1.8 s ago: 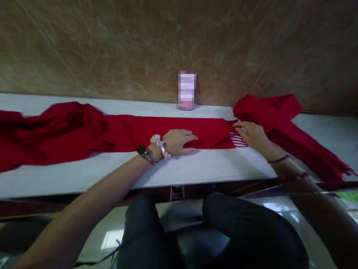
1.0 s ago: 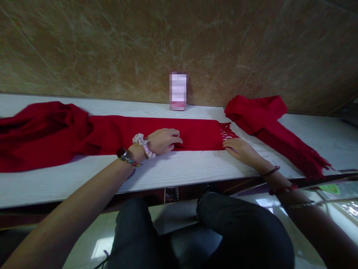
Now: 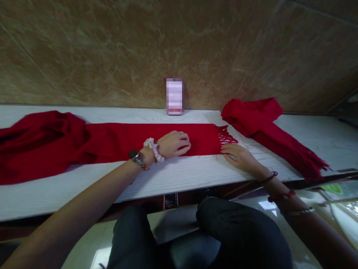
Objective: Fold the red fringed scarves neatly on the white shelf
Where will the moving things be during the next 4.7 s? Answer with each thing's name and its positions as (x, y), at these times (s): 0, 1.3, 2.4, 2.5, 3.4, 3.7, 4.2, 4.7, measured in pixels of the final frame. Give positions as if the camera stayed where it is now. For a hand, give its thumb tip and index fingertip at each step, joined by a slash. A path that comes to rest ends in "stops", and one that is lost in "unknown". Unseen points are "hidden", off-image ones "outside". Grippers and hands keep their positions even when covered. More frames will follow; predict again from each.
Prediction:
left hand: (190, 148)/(190, 148) (205, 150)/(209, 143) (199, 152)/(203, 144) stops
right hand: (225, 155)/(219, 155) (238, 144)/(235, 146) (232, 138)/(230, 141) (226, 135)/(223, 136) (224, 131)/(223, 133) (216, 127)/(213, 128) (218, 126)/(214, 126) (208, 124)/(206, 119)

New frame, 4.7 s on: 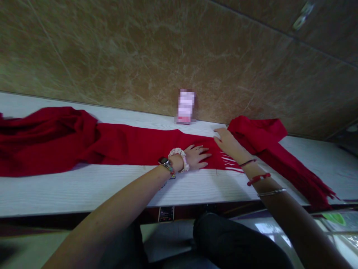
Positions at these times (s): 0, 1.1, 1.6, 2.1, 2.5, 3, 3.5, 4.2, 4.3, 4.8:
long red fringed scarf: (110, 144) (114, 142) (120, 141) (118, 144) (116, 144) (115, 144) (111, 144) stops
left hand: (208, 164)/(210, 155) (182, 168)/(186, 161) (182, 162)/(187, 161) (183, 158)/(184, 160) (182, 158)/(186, 160) (179, 159)/(180, 162) (176, 164)/(184, 153) (177, 166)/(175, 168) (177, 169)/(176, 167) (172, 165)/(173, 168)
right hand: (215, 137)/(214, 132) (198, 161)/(191, 150) (202, 168)/(196, 165) (209, 165)/(199, 162) (207, 160)/(201, 162) (210, 172)/(205, 172) (212, 174)/(202, 162) (224, 174)/(214, 167) (224, 176)/(214, 169) (224, 174)/(215, 170)

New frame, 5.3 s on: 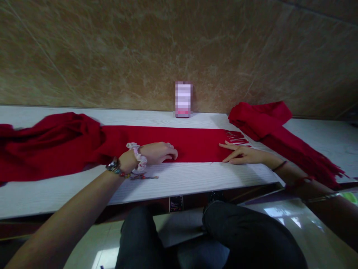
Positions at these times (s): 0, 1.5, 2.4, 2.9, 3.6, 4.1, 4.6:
left hand: (172, 156)/(173, 161) (181, 162)/(182, 165) unknown
right hand: (230, 164)/(223, 163) (231, 161)/(228, 165) (224, 152)/(220, 145) (192, 141)/(191, 132) (186, 154)/(189, 141) (206, 145)/(209, 136) (214, 147)/(213, 138)

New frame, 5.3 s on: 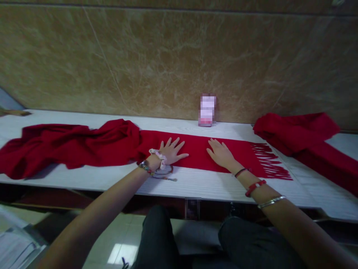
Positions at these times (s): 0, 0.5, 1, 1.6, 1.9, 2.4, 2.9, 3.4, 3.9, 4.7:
long red fringed scarf: (147, 145) (145, 149) (144, 151) (127, 153) (134, 154) (129, 153) (128, 154) (136, 153) stops
left hand: (187, 155)/(184, 142) (122, 144)/(119, 137) (124, 135)/(135, 131) unknown
right hand: (208, 149)/(208, 142) (212, 151)/(211, 143) (184, 153)/(182, 142) (160, 171)/(155, 161) (160, 169)/(155, 162) (161, 168)/(156, 161) (162, 170)/(157, 164) (165, 166)/(163, 168) (162, 167)/(160, 166) (167, 173)/(160, 170)

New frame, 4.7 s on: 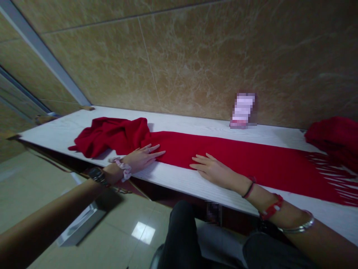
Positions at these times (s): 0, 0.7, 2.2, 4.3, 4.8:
long red fringed scarf: (168, 148) (167, 148) (163, 140) (162, 139) (162, 142)
left hand: (154, 157)/(164, 154) (148, 156)/(161, 147) (191, 140)/(192, 133) (214, 135)/(216, 131) (229, 139)/(225, 138)
right hand: (198, 172)/(189, 167) (196, 174)/(188, 164) (202, 151)/(204, 139) (233, 175)/(229, 167) (236, 174)/(230, 173)

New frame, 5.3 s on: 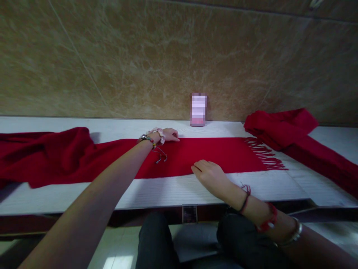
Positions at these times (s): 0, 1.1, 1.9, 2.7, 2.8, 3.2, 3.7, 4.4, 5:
long red fringed scarf: (103, 155) (107, 160) (118, 158) (122, 159) (122, 158) (122, 158) (121, 159) (115, 154) (112, 158)
left hand: (179, 141)/(177, 141) (190, 137)/(191, 134) (209, 173)/(211, 165) (219, 172)/(218, 169) (220, 173)/(218, 168) (216, 170)/(216, 171) (224, 181)/(229, 171) (198, 140)/(201, 135) (199, 140)/(198, 139)
right hand: (196, 173)/(194, 172) (195, 173)/(194, 173) (245, 168)/(237, 164) (247, 170)/(240, 172) (245, 168)/(239, 170) (246, 169)/(240, 171) (242, 161)/(235, 153) (221, 166)/(217, 157) (204, 172)/(202, 172)

